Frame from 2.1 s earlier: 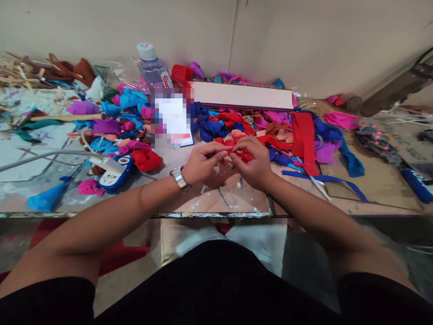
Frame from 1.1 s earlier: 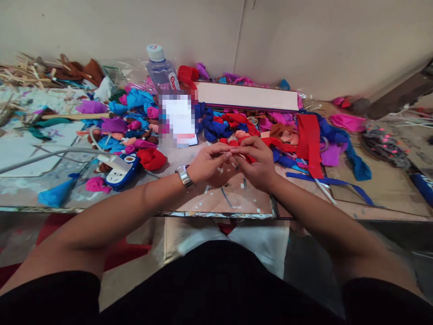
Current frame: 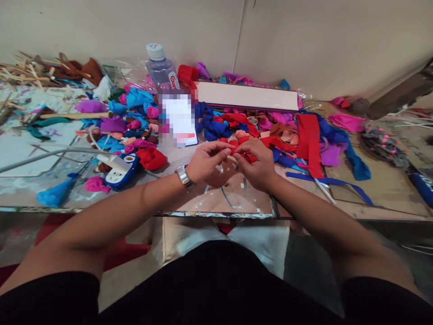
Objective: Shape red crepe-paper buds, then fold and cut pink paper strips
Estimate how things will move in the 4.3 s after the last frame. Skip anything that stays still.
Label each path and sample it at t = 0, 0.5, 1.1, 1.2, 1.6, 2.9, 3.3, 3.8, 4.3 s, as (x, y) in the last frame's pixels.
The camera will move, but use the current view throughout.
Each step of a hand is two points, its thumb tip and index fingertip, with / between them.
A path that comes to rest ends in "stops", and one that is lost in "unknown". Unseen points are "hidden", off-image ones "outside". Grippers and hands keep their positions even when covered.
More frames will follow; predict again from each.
right hand: (234, 155)/(236, 156) (234, 156)/(232, 149) (236, 155)/(233, 150) (235, 155)/(234, 151) (236, 155)/(233, 152) (234, 156)/(236, 151) (235, 153)/(238, 151) (235, 154)/(231, 149) (231, 158)/(235, 140)

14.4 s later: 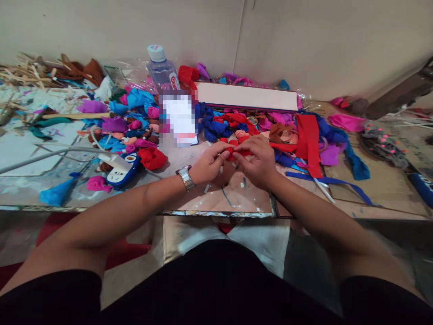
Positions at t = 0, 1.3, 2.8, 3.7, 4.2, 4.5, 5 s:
left hand: (232, 152)/(237, 152) (234, 155)/(236, 155) (234, 155)/(237, 154) (234, 149)/(228, 155) (233, 150)/(227, 154) (236, 156)/(233, 153) (234, 151)/(232, 151)
right hand: (233, 155)/(235, 152) (230, 157)/(233, 152) (234, 155)/(226, 148) (240, 151)/(238, 145) (240, 151)/(238, 146) (233, 155)/(231, 150) (233, 154)/(236, 152)

